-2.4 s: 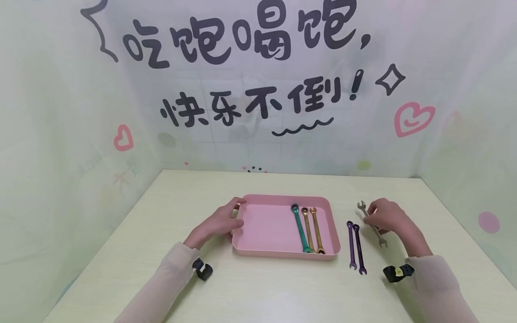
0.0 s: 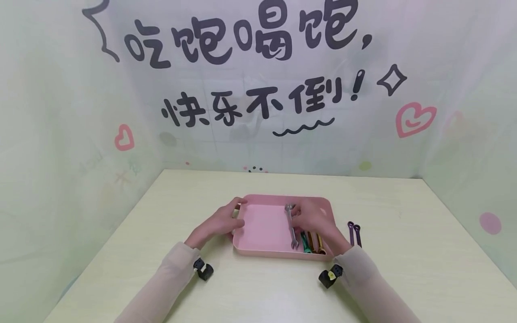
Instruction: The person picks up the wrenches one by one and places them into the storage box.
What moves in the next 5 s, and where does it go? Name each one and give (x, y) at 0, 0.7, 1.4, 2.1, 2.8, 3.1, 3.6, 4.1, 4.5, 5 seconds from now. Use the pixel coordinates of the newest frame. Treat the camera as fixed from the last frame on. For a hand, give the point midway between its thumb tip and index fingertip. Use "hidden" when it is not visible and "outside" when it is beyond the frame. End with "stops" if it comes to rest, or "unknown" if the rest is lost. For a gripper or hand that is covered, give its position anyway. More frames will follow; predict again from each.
dark purple ratchet wrench: (360, 245) (360, 245) (360, 245) (361, 249) (369, 244) (371, 243) (372, 238) (369, 230) (363, 223) (353, 218)
right hand: (282, 222) (286, 216) (334, 220) (351, 239) (357, 238) (359, 236) (360, 233) (355, 226) (350, 218) (340, 213)

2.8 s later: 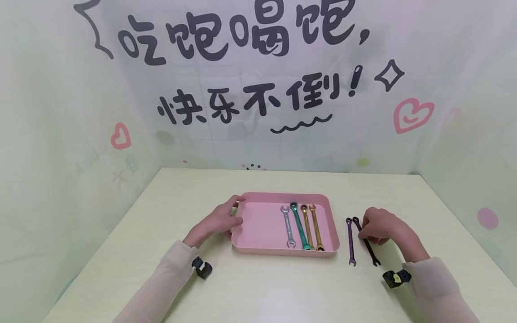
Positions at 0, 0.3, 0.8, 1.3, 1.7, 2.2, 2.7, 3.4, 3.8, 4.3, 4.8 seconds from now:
dark purple ratchet wrench: (367, 241) (369, 240) (370, 235) (367, 227) (361, 221) (351, 215) (331, 207) (300, 202) (285, 202) (279, 212) (279, 224)
right hand: (355, 235) (357, 233) (358, 230) (354, 223) (348, 216) (338, 210) (317, 201) (288, 195) (275, 195) (270, 205) (269, 214)

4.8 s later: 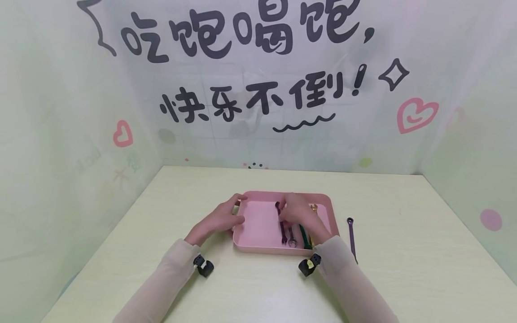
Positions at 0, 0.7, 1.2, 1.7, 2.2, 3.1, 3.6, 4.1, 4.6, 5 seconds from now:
purple ratchet wrench: (352, 241) (352, 241) (352, 241) (352, 241) (354, 242) (363, 238) (366, 233) (363, 232) (362, 225) (362, 220)
right hand: (271, 213) (270, 209) (296, 204) (336, 209) (342, 225) (351, 230) (351, 228) (347, 224) (347, 218) (347, 214)

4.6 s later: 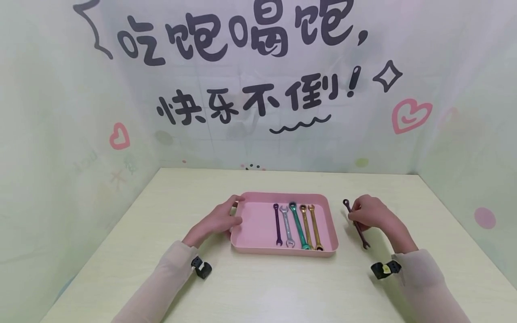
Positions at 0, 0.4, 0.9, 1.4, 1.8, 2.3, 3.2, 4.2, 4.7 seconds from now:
purple ratchet wrench: (356, 224) (356, 219) (353, 213) (346, 208) (330, 203) (312, 202) (280, 207) (274, 223) (273, 225)
right hand: (344, 218) (343, 214) (340, 207) (333, 202) (318, 197) (300, 196) (270, 202) (265, 216) (265, 214)

